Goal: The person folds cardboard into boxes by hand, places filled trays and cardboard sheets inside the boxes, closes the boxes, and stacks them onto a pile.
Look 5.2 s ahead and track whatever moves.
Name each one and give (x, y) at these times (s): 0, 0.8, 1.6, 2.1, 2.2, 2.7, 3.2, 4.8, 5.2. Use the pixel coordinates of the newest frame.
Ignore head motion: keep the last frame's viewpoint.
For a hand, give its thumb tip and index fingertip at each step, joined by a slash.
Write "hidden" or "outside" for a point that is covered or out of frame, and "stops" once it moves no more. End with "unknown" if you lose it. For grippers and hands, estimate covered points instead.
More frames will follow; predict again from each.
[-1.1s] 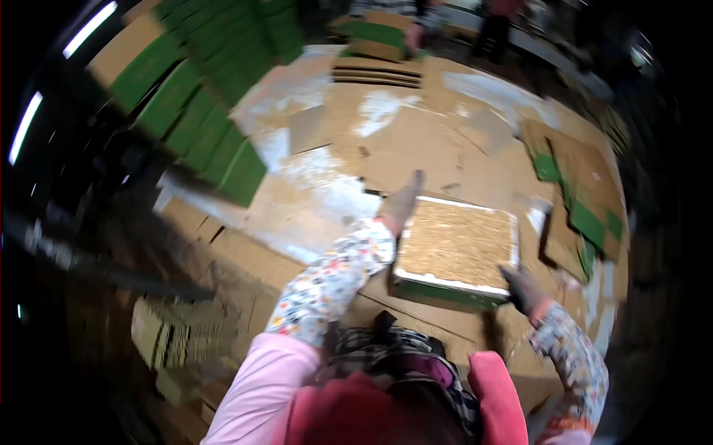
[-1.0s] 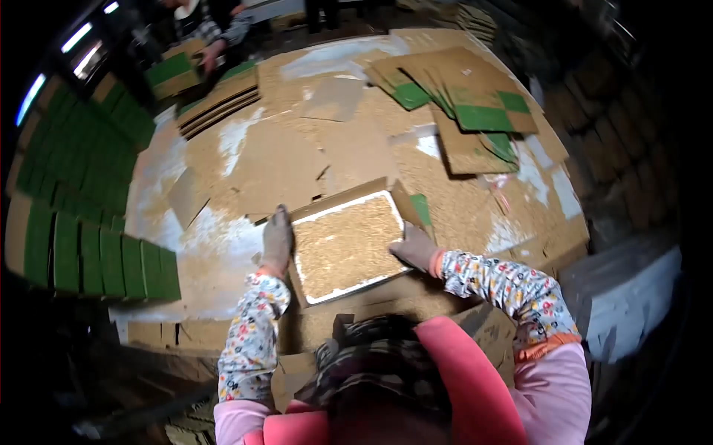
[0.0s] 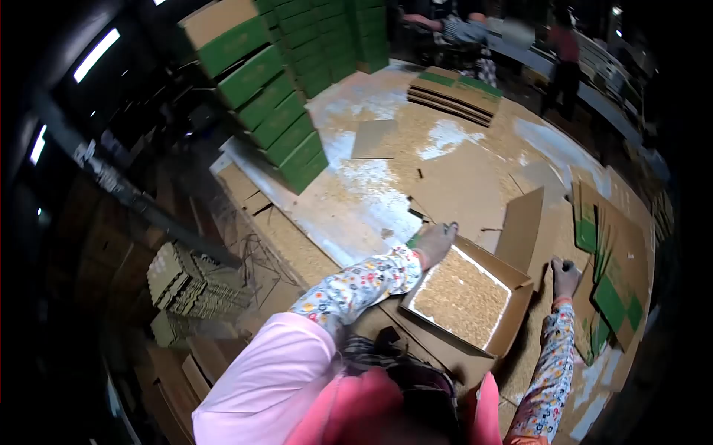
green and brown cardboard box: (466, 300) (462, 303) (462, 303) (462, 303) (462, 303) (439, 276) outside hidden hidden
plain cardboard sheet: (520, 228) (480, 252) (466, 301) (460, 303) (460, 303) (427, 263) hidden hidden hidden
left hand: (451, 226)/(442, 233) (432, 209)/(431, 217) (440, 321)/(462, 293) (436, 249)/(441, 229) (428, 260)/(419, 241) (365, 237)/(369, 241) (160, 54)/(162, 56) unknown
right hand: (554, 262)/(558, 264) (498, 301)/(493, 282) (483, 338)/(481, 331) (531, 296)/(531, 280) (526, 312)/(531, 298) (473, 300)/(472, 291) (272, 13)/outside unknown

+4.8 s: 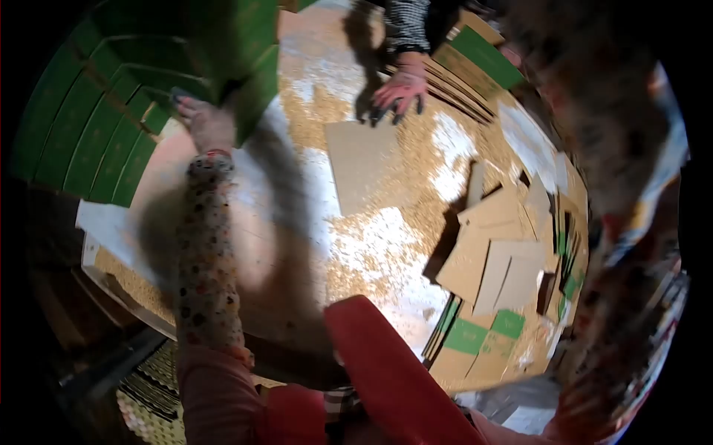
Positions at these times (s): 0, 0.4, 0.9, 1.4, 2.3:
green and brown folding cardboard box: (486, 347) (486, 347) (488, 346) (545, 361) (547, 351)

